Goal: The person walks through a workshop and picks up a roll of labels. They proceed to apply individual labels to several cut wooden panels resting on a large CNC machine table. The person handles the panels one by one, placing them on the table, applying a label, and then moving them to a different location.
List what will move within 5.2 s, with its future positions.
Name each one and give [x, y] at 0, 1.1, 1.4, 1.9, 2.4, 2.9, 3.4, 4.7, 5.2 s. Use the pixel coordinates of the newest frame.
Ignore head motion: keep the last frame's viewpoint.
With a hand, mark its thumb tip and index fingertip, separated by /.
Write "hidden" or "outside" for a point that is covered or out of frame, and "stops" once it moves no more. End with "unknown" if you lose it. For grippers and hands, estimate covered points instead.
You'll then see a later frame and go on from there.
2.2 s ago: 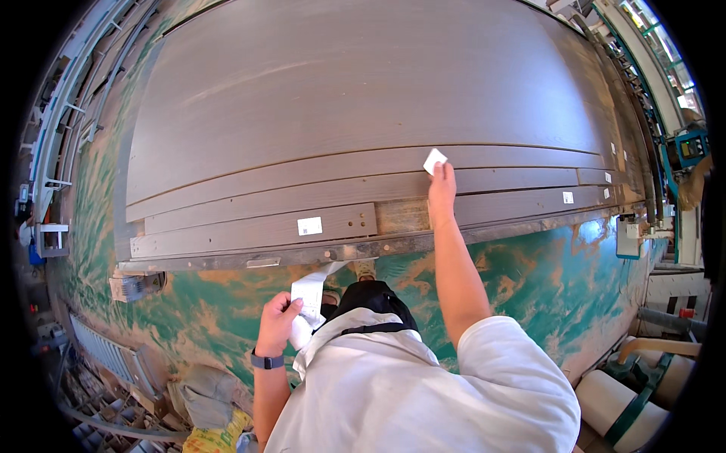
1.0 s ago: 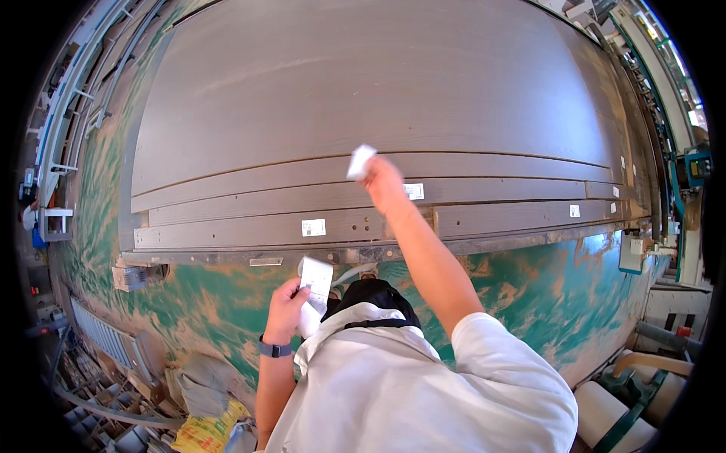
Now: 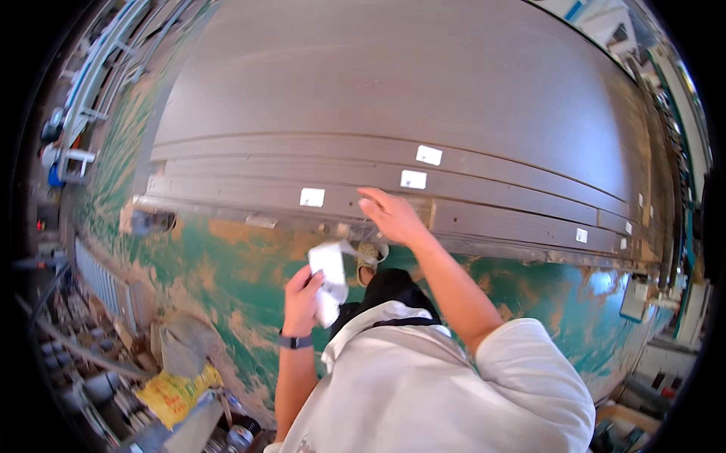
roll of white labels: [327, 304] [557, 246] [580, 215] [588, 228] [622, 186] [613, 178] [598, 175] [601, 156] [605, 156]
long white backing paper strip: [349, 249] hidden hidden hidden hidden [620, 216] [602, 195] [604, 176] [603, 175]
white barcode label: hidden [622, 173] [629, 144] [629, 131] stops
white barcode label: hidden hidden hidden hidden [627, 163] [620, 159] [624, 100] stops
left hand: [323, 275]/[325, 263] [556, 225]/[556, 221] [578, 196]/[576, 192] [582, 209]/[580, 205] [620, 166]/[615, 158] [609, 160]/[608, 158] [592, 158]/[589, 158] [595, 142]/[594, 138] [597, 143]/[597, 139]
right hand: [363, 202]/[365, 188] [618, 175]/[614, 173] [626, 146]/[621, 142] [625, 136]/[625, 135] [625, 160]/[619, 150] [615, 155]/[612, 153] [623, 98]/[619, 96] [600, 81]/[596, 81] [597, 78]/[598, 71]

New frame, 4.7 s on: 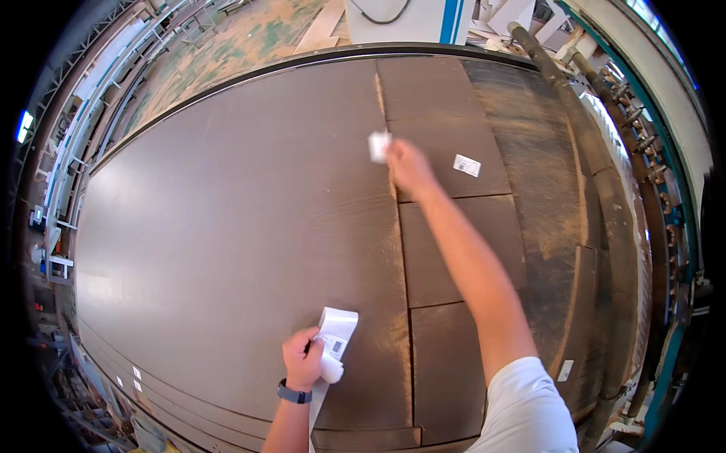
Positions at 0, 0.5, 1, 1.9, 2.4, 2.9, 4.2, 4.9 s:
roll of white labels: [330, 366] [334, 369] [280, 408] [287, 451] outside outside hidden hidden
long white backing paper strip: [316, 408] [316, 401] [286, 410] outside outside outside outside outside
white barcode label: [380, 147] [440, 107] stops
white barcode label: hidden hidden hidden [264, 407] [281, 366] [305, 313] stops
left hand: [319, 341]/[320, 331] [322, 342]/[323, 333] [254, 383]/[248, 370] [268, 441]/[267, 430] outside outside outside outside
right hand: [387, 152]/[385, 154] [412, 132]/[426, 110] [288, 307]/[298, 268] [245, 423]/[242, 412] [297, 312]/[303, 294] [289, 322]/[311, 293] outside [544, 386]/[576, 359]

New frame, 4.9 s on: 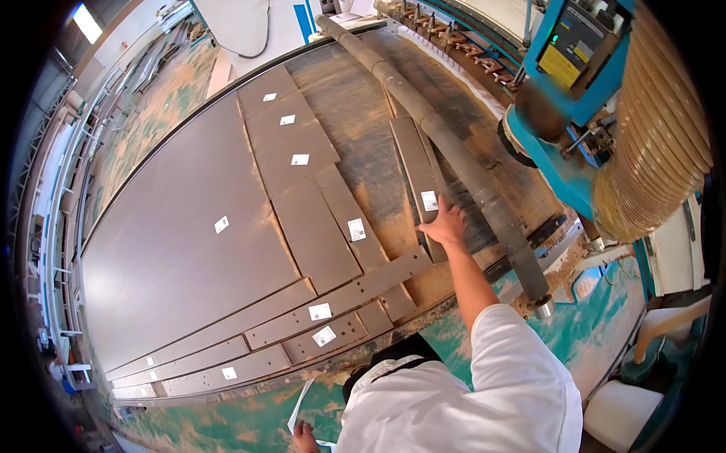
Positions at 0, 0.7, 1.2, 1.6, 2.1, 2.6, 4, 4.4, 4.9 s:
brown panel with green and blue stickers: [420, 181] [394, 225] [396, 224] [398, 225] [308, 220] [294, 252] [243, 309] [256, 315] [241, 330]
left hand: [305, 424]/[305, 421] [389, 251]/[383, 259] [391, 244]/[384, 252] [393, 244]/[385, 253] [305, 241]/[326, 241] [314, 283]/[342, 280] [272, 313]/[277, 291] [275, 313]/[276, 300] [262, 327]/[255, 310]
right hand: [421, 226]/[443, 195] [417, 277]/[429, 262] [428, 275]/[432, 278] [423, 285]/[429, 289] [459, 279]/[469, 274] [315, 266]/[325, 263] [325, 347]/[334, 333] [328, 328]/[339, 328] [410, 217]/[407, 227]

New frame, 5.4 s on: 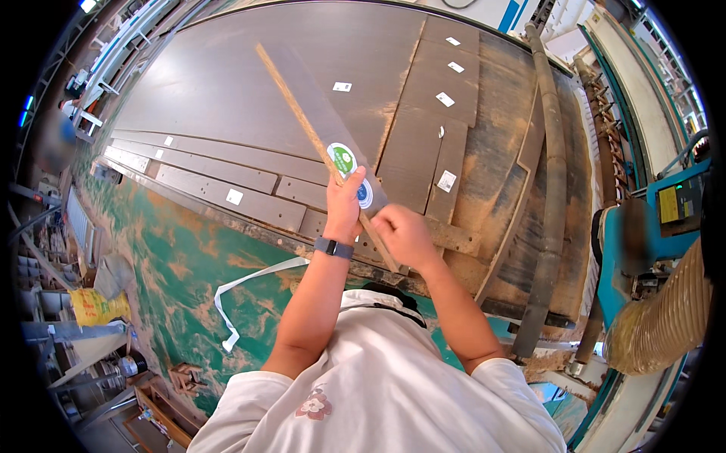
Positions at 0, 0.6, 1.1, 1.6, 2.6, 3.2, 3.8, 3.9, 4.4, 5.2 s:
brown panel with green and blue stickers: [331, 149] [324, 146] [334, 146] [276, 152] [245, 196] [222, 230] [277, 215] [287, 206] hidden hidden
medium brown panel with drilled holes: [381, 215] [381, 215] [381, 215] [381, 215] [377, 218] [450, 165] [465, 179] [443, 168] [242, 233] [210, 300]
narrow plain brown panel: [449, 170] [449, 170] [449, 170] [449, 170] [449, 170] [439, 190] [451, 191] [427, 184] [326, 239] [209, 305]
left hand: [361, 169]/[360, 162] [352, 166]/[351, 155] [377, 178]/[366, 151] [301, 172]/[299, 143] [240, 193]/[256, 192] [217, 226]/[230, 222] [283, 221]/[280, 211] [297, 220]/[291, 207] [236, 243]/[250, 228] [203, 304]/[206, 294]
right hand: [378, 219]/[387, 221] [374, 218]/[378, 207] [420, 207]/[421, 203] [474, 232]/[473, 223] [414, 245]/[416, 216] [437, 213]/[463, 206] [445, 240]/[468, 214] [430, 242]/[452, 209] [290, 265]/[270, 231] [283, 226]/[280, 198]

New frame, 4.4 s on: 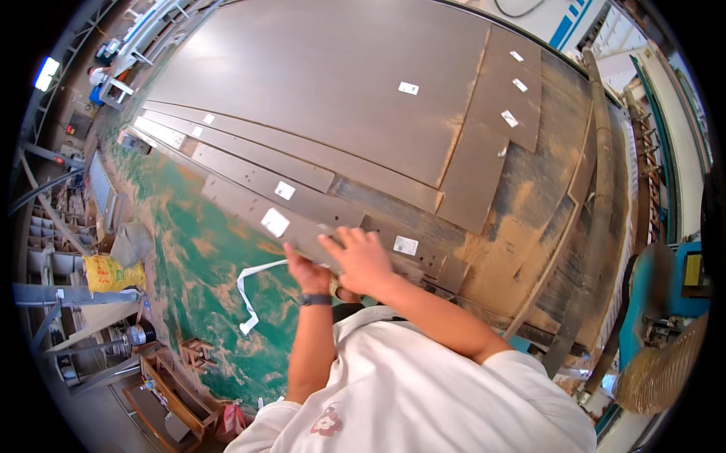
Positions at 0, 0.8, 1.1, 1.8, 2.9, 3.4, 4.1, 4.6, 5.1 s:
medium brown panel with drilled holes: [293, 232] [222, 289] [215, 282] hidden hidden hidden hidden hidden hidden
narrow plain brown panel: [385, 251] [243, 300] hidden hidden hidden hidden hidden hidden hidden
long brown panel with drilled holes: [259, 177] [259, 177] [252, 180] [244, 278] [199, 307] [168, 307] [135, 266] [123, 211] [122, 169]
short brown panel with drilled holes: [402, 243] [402, 243] [402, 243] [402, 243] [352, 203] [219, 126] [197, 113] [208, 116] [208, 116]
left hand: [286, 244]/[302, 228] [237, 297]/[240, 286] [245, 287]/[242, 278] [240, 293]/[249, 273] [181, 317]/[184, 301] [154, 315]/[158, 303] [125, 277]/[130, 270] [112, 215]/[117, 207] [111, 170]/[118, 165]
right hand: [347, 275]/[329, 238] [334, 228]/[334, 197] [339, 232]/[333, 201] [340, 299]/[317, 274] [333, 180]/[343, 171] [218, 129]/[227, 135] [192, 127]/[210, 112] [193, 138]/[198, 127] [169, 140]/[174, 135]

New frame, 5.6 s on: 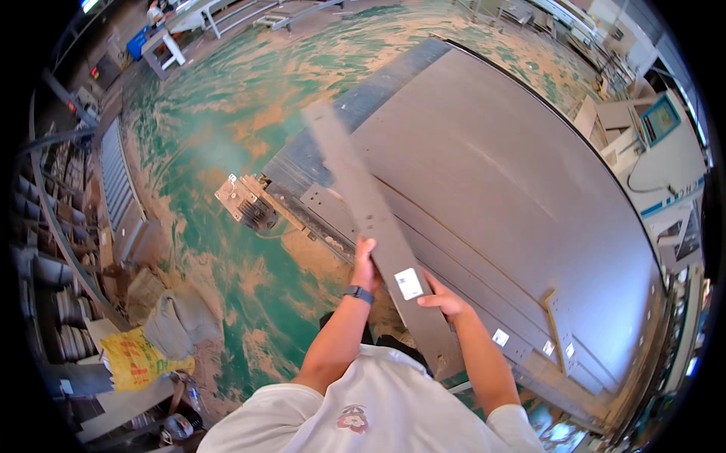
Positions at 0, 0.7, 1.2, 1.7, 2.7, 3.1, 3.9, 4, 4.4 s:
long brown panel with drilled holes: [383, 238] [452, 240] [462, 237] [456, 248] [457, 264] stops
short brown panel with drilled holes: [559, 331] [559, 331] [559, 331] [559, 331] [554, 324] [560, 330] [581, 305] [582, 305] [564, 326]
extra-long brown panel with drilled holes: [425, 277] [397, 268] [353, 265] [236, 244] [405, 246] [519, 267] [552, 298] [553, 295] [568, 274]
left hand: [371, 241]/[376, 230] [348, 218]/[339, 205] [268, 198]/[252, 191] [95, 253]/[92, 248] [321, 380]/[321, 380] [420, 356]/[413, 357] [501, 353]/[486, 356] [500, 353]/[485, 357] [492, 345]/[474, 357]
right hand: [419, 303]/[413, 269] [452, 296]/[447, 280] [466, 280]/[454, 269] [450, 289]/[445, 271] [554, 360]/[569, 347] [549, 365]/[565, 351] [557, 348]/[557, 345] [558, 346]/[555, 343] [550, 343]/[543, 334]

